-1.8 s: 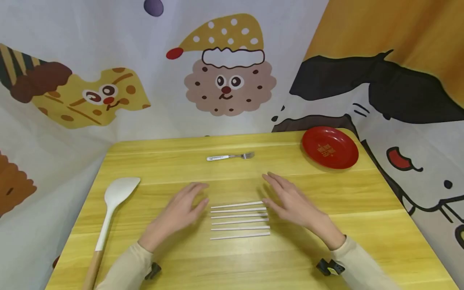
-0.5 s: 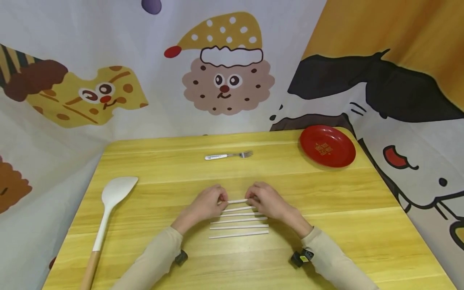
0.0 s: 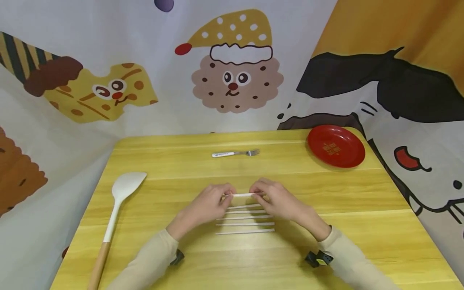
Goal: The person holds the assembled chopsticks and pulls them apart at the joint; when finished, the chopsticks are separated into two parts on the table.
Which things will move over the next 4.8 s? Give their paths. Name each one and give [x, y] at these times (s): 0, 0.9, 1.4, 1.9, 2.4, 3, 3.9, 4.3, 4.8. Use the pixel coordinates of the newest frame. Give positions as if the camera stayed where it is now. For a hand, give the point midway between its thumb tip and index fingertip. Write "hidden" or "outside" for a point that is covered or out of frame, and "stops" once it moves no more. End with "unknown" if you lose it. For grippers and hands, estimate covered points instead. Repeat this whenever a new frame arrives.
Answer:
white chopstick tip half: [233, 196] [234, 197] [242, 196] [165, 168] [192, 167] [200, 164] [207, 167] stops
white chopstick handle half: [252, 194] [250, 197] [253, 195] [323, 166] [306, 165] [304, 159] [288, 165] stops
left hand: [236, 198] [240, 203] [242, 202] [176, 170] [201, 170] [207, 164] [213, 168] stops
right hand: [252, 197] [247, 202] [253, 201] [317, 170] [300, 168] [299, 161] [285, 164] stops

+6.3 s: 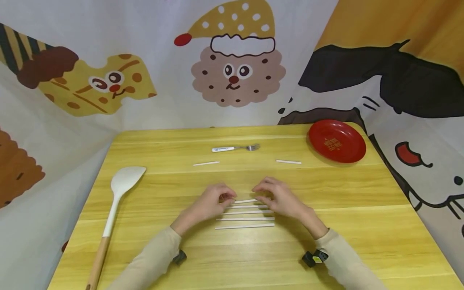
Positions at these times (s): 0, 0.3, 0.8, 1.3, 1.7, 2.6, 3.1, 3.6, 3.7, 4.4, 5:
white chopstick tip half: [238, 202] [237, 202] [236, 198] [233, 195] [236, 195] [235, 199] [245, 201] [160, 162] [176, 164] [197, 167] [200, 168]
white chopstick handle half: [252, 201] [251, 200] [251, 196] [253, 193] [255, 194] [250, 199] [255, 203] [329, 176] [313, 175] [301, 173] [298, 168]
left hand: [236, 201] [236, 202] [238, 199] [240, 198] [243, 198] [242, 204] [247, 206] [171, 167] [179, 168] [202, 169] [205, 168]
right hand: [256, 197] [253, 201] [254, 198] [252, 195] [248, 197] [247, 202] [256, 206] [318, 178] [310, 178] [296, 173] [294, 168]

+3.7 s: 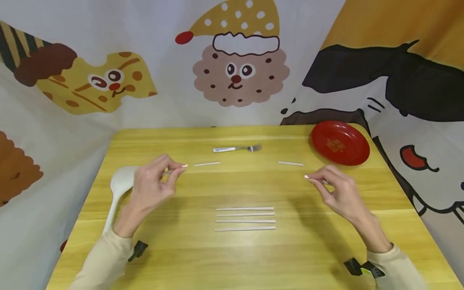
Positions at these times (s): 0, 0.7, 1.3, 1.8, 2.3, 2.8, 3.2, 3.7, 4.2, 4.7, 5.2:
white chopstick tip half: [176, 168] [198, 171] [201, 171] [203, 175] [205, 177] [210, 177] [213, 177] [214, 181] stops
white chopstick handle half: [317, 180] [305, 177] [302, 172] [293, 173] [290, 173] [292, 174] [293, 174] [296, 177] stops
left hand: [179, 170] [203, 171] [206, 169] [207, 172] [210, 174] [213, 174] [214, 172] [228, 186] [238, 207] [238, 210] [243, 205]
right hand: [313, 181] [298, 176] [296, 170] [288, 170] [285, 170] [286, 171] [285, 170] [268, 185] [254, 208] [252, 209] [252, 203]

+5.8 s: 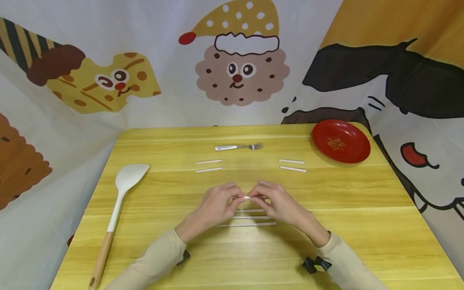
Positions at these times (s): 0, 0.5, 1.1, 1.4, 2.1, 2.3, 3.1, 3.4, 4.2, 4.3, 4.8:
white chopstick tip half: [239, 197] [191, 182] [203, 185] [204, 181] [206, 176] [208, 176] [211, 178] stops
white chopstick handle half: [254, 197] [313, 183] [308, 184] [305, 182] [301, 175] [299, 175] [292, 176] stops
left hand: [246, 202] [202, 184] [211, 187] [209, 183] [208, 176] [211, 176] [215, 179] [215, 179] [219, 179] [219, 179] [216, 175]
right hand: [251, 202] [304, 187] [299, 185] [298, 182] [296, 174] [294, 173] [287, 175] stops

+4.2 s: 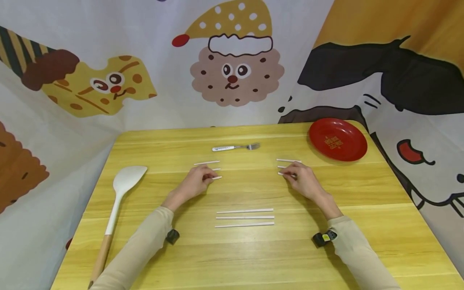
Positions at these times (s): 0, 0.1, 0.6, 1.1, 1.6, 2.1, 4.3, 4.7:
white chopstick tip half: [231, 212] [231, 212] [231, 212] [231, 212] [231, 212] [237, 209] hidden [190, 179]
white chopstick handle half: [259, 210] [259, 210] [259, 210] [259, 210] [259, 210] [251, 209] hidden [303, 186]
left hand: [216, 180] [216, 180] [213, 176] [213, 176] [235, 206] [236, 210] unknown
right hand: [283, 175] [284, 175] [282, 171] [271, 176] [255, 207] [253, 210] unknown

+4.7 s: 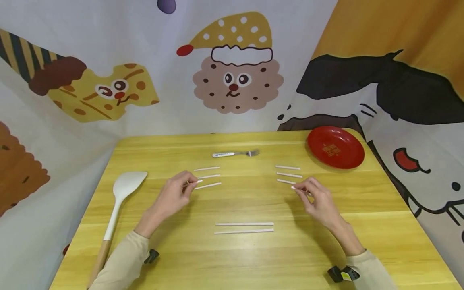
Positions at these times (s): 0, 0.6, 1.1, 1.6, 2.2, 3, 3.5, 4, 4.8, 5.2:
white chopstick tip half: [191, 184] [199, 189] [210, 190] stops
white chopstick handle half: [302, 191] [297, 190] [290, 191] stops
white two-piece chopstick: [244, 224] [244, 224] [244, 224] [244, 224] [244, 224] [244, 224] [244, 224] [244, 224] [244, 222] [246, 213]
left hand: [197, 186] [206, 188] [214, 192] [217, 194] [218, 193] [215, 191] [225, 203] [238, 219] [238, 224] [239, 217]
right hand: [297, 191] [296, 190] [287, 190] [285, 189] [285, 189] [284, 187] [271, 196] [256, 218] [253, 222] [255, 215]

